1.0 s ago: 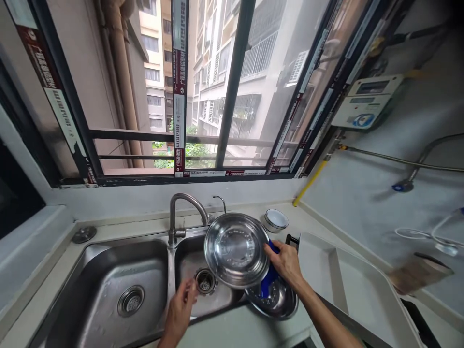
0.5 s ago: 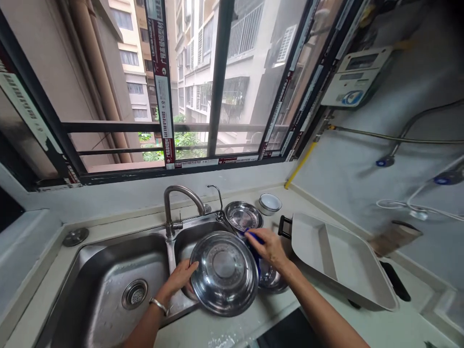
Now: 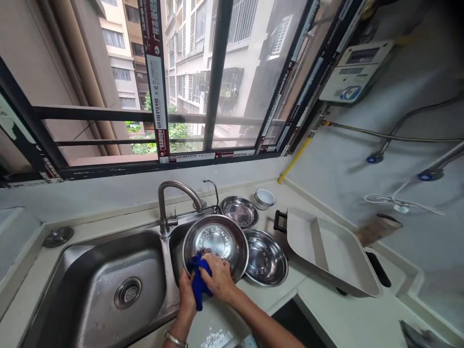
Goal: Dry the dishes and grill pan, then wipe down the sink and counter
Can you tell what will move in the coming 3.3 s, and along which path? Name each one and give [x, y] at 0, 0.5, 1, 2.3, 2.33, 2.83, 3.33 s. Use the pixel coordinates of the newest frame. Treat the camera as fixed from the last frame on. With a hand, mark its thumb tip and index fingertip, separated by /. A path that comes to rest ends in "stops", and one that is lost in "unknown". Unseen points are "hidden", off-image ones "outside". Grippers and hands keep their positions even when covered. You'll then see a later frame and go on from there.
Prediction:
blue cloth: [199, 278] [224, 226] [197, 268] [222, 260] [223, 263] [207, 264] [229, 297]
deep steel bowl: [215, 248] [211, 249] [218, 255] [212, 256] [213, 256] [215, 248] [186, 247]
right hand: [200, 268]/[198, 262] [217, 234]/[210, 229] [199, 268]/[194, 261] [231, 253]/[228, 240] [231, 257]/[227, 244] [208, 257]/[211, 245] [223, 291]/[219, 283]

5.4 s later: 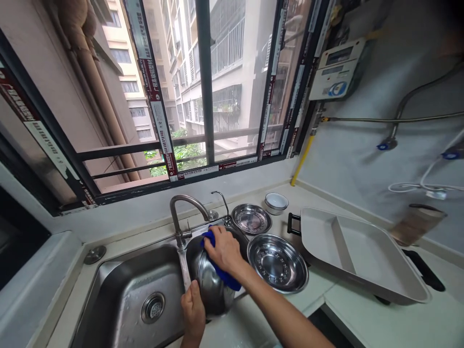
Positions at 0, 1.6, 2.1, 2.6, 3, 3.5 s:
blue cloth: [220, 261] [214, 278] [239, 260] [229, 281] [241, 264] [240, 284]
deep steel bowl: [216, 276] [210, 275] [213, 284] [217, 295] [225, 294] [206, 278]
left hand: [195, 281]/[199, 299] [182, 275]/[192, 269] unknown
right hand: [206, 242]/[207, 233] [201, 256]/[203, 240] [229, 229]/[227, 230] [196, 301]/[193, 280] [218, 241]/[219, 238] [239, 248]/[237, 249]

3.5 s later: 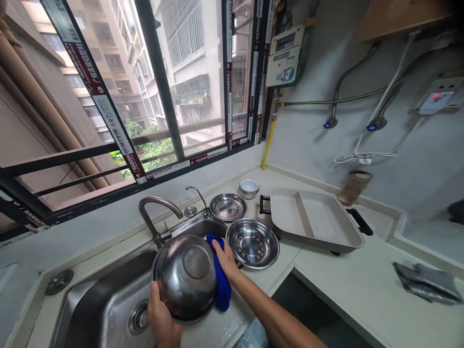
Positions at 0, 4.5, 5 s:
blue cloth: [220, 274] hidden [199, 244]
shallow steel plate: [228, 207] [196, 236] [207, 241]
left hand: [155, 282]/[163, 276] [184, 256]/[182, 248] [198, 266]/[197, 262]

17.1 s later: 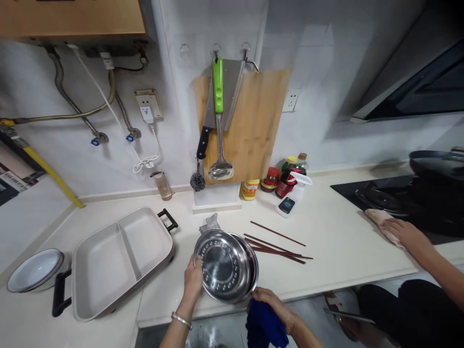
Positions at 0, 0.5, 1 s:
blue cloth: [265, 324] [265, 310] [297, 318]
left hand: [197, 256]/[198, 253] [204, 264]/[202, 257] [200, 272]/[198, 273]
right hand: [254, 297]/[254, 302] [252, 277]/[253, 284] [276, 281]/[273, 296]

